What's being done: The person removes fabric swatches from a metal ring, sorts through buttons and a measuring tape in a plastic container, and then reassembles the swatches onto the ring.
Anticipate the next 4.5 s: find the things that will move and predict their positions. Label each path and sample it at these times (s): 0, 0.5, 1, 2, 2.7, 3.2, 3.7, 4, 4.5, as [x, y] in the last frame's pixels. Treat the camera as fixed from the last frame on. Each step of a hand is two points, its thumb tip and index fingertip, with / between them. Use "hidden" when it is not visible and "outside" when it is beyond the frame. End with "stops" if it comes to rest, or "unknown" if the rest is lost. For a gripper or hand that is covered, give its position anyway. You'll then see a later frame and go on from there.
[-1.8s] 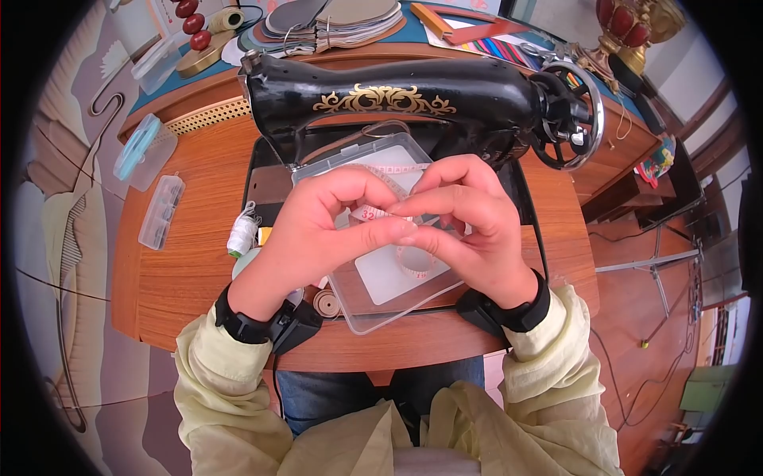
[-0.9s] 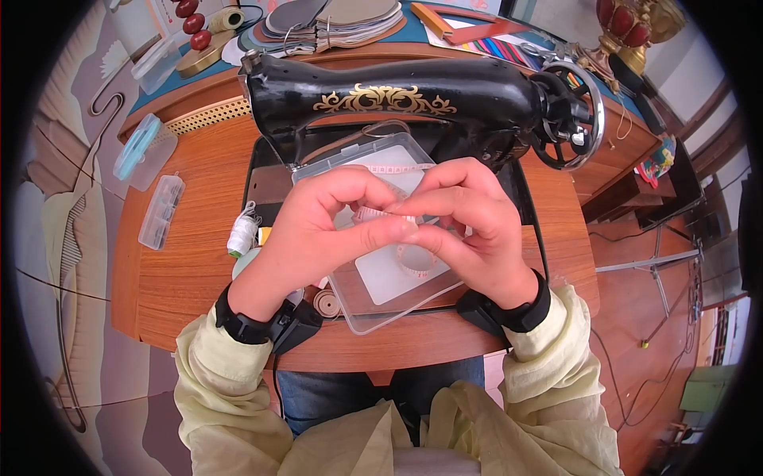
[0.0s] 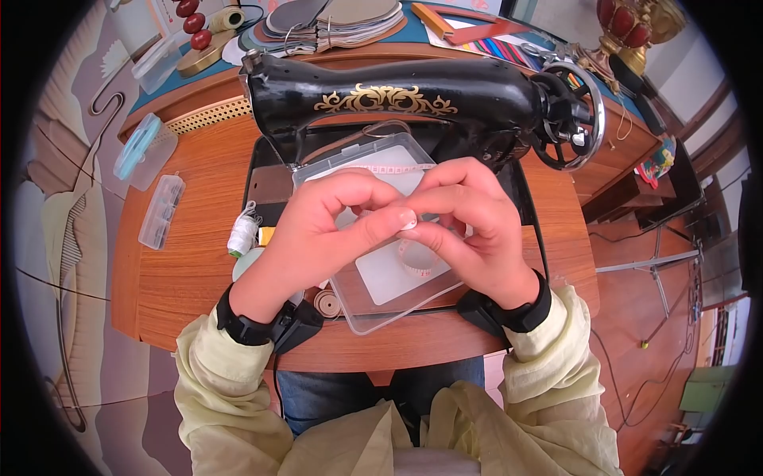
white measuring tape with red markings: [408, 221] [410, 223] [413, 225] [413, 227] [411, 236] [413, 231] [412, 238] [403, 237] [409, 237]
left hand: [404, 225]/[403, 214] [411, 226]/[406, 217] [410, 231]/[405, 218] [401, 239]/[407, 221] [402, 248]/[398, 237] [405, 238]/[395, 236] [411, 246]/[401, 239] [406, 248]/[385, 240] [403, 243]/[403, 235]
right hand: [410, 235]/[401, 207] [410, 237]/[402, 208] [411, 238]/[402, 209] [410, 245]/[407, 218] [408, 250]/[405, 225] [410, 247]/[409, 219] [405, 255]/[407, 227] [406, 251]/[402, 226] [407, 249]/[401, 224]

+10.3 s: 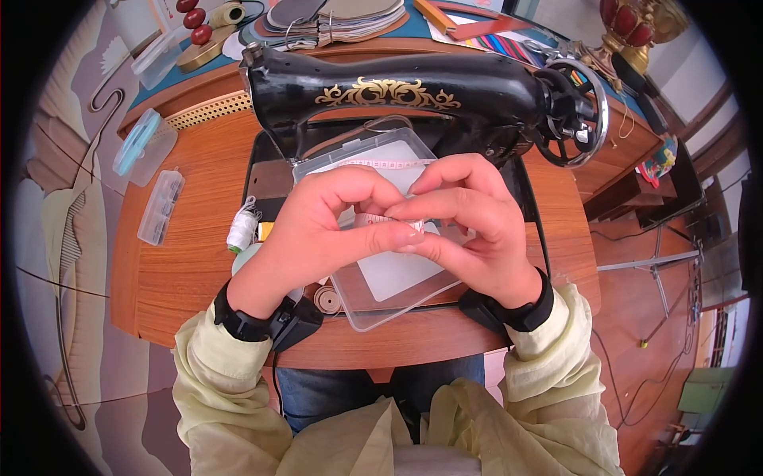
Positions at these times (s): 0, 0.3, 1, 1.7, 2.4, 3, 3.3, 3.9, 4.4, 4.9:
left hand: [410, 237]/[404, 224] [410, 237]/[406, 227] [407, 222]/[417, 211] [408, 242]/[404, 226] [411, 241]/[414, 224] [412, 225]/[415, 216] [406, 233]/[406, 218] [407, 244]/[397, 229] [413, 238]/[412, 224] [408, 235]/[412, 225]

